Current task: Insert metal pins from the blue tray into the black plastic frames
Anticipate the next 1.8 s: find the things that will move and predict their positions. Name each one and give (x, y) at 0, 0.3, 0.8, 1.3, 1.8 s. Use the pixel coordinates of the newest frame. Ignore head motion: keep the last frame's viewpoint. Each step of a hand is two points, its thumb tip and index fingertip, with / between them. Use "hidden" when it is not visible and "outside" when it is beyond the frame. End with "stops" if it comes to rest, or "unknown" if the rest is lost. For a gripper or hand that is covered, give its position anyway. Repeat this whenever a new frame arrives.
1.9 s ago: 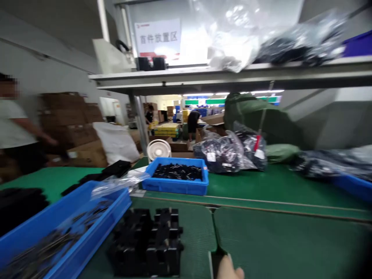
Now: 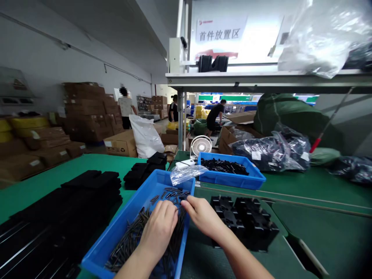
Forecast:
bunch of long metal pins: hidden (171, 221) (170, 222) (171, 215) (218, 243)
long metal pin: hidden (181, 208) (212, 207) hidden hidden
left hand: (177, 212)/(179, 216) (176, 210)/(178, 208) (171, 209)/(173, 206) (174, 206)/(173, 204) (226, 241)/(219, 231)
right hand: (183, 201)/(190, 212) (187, 205)/(186, 209) (219, 206)/(215, 208) (232, 203)/(229, 205) (230, 239)/(227, 239)

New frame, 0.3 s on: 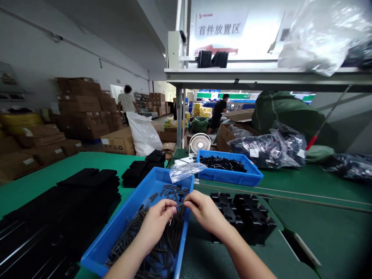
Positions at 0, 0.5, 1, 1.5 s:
bunch of long metal pins: (171, 219) (170, 219) (170, 213) (218, 238)
long metal pin: (181, 205) (212, 204) hidden hidden
left hand: (175, 208)/(177, 206) (171, 206)/(173, 203) (173, 204)/(173, 201) (225, 236)/(219, 227)
right hand: (186, 202)/(186, 206) (219, 203)/(215, 204) (231, 200)/(228, 202) (229, 235)/(227, 234)

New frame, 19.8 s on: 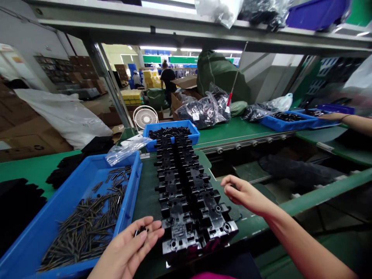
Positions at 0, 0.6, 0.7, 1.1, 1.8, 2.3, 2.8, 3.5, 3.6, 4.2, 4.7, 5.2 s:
handful of short black pins: (140, 232) (134, 223) (134, 224) (140, 221) (139, 214) (138, 210) (156, 193) (153, 181) (153, 180) (151, 172) hidden hidden
handful of short black pins: (229, 187) (225, 185) (220, 187) hidden hidden hidden hidden hidden hidden hidden hidden hidden
left hand: (151, 230)/(150, 217) (143, 224)/(139, 215) (145, 222)/(141, 213) (147, 213)/(150, 208) (171, 226)/(175, 218) (144, 194)/(152, 194) (171, 193)/(170, 194) (172, 198)/(168, 197) (171, 199)/(170, 194) (152, 169)/(157, 173) (165, 177)/(168, 177) (168, 181)/(170, 178)
right hand: (223, 191)/(220, 189) (224, 186)/(217, 184) (220, 186)/(218, 190) (206, 193)/(212, 196) (178, 200)/(176, 200) (183, 185)/(179, 180) (202, 185)/(197, 180) (207, 179)/(196, 173) (197, 146)/(190, 144) (174, 139)/(175, 139) (176, 126)/(176, 127) (179, 129)/(176, 129)

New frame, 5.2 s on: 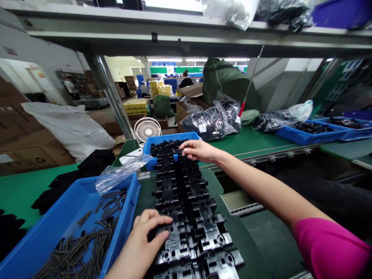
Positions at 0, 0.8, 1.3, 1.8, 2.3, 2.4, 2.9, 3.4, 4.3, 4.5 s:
handful of short black pins: (182, 151) (206, 196) (222, 208) (219, 201) (217, 195) (211, 197) (213, 181) (205, 184) hidden hidden
left hand: (168, 229)/(171, 222) (163, 206)/(165, 195) (160, 202)/(160, 192) (161, 206)/(164, 206) (171, 210)/(168, 208) (165, 196)/(164, 196) (165, 148)/(163, 149) (167, 152)/(165, 152) (159, 138)/(156, 138) (164, 146)/(164, 149)
right hand: (183, 151)/(180, 149) (204, 197)/(198, 198) (224, 209)/(218, 207) (212, 218)/(214, 223) (216, 198)/(211, 193) (209, 202)/(209, 197) (212, 187)/(209, 183) (207, 186)/(203, 185) (187, 149)/(188, 150) unknown

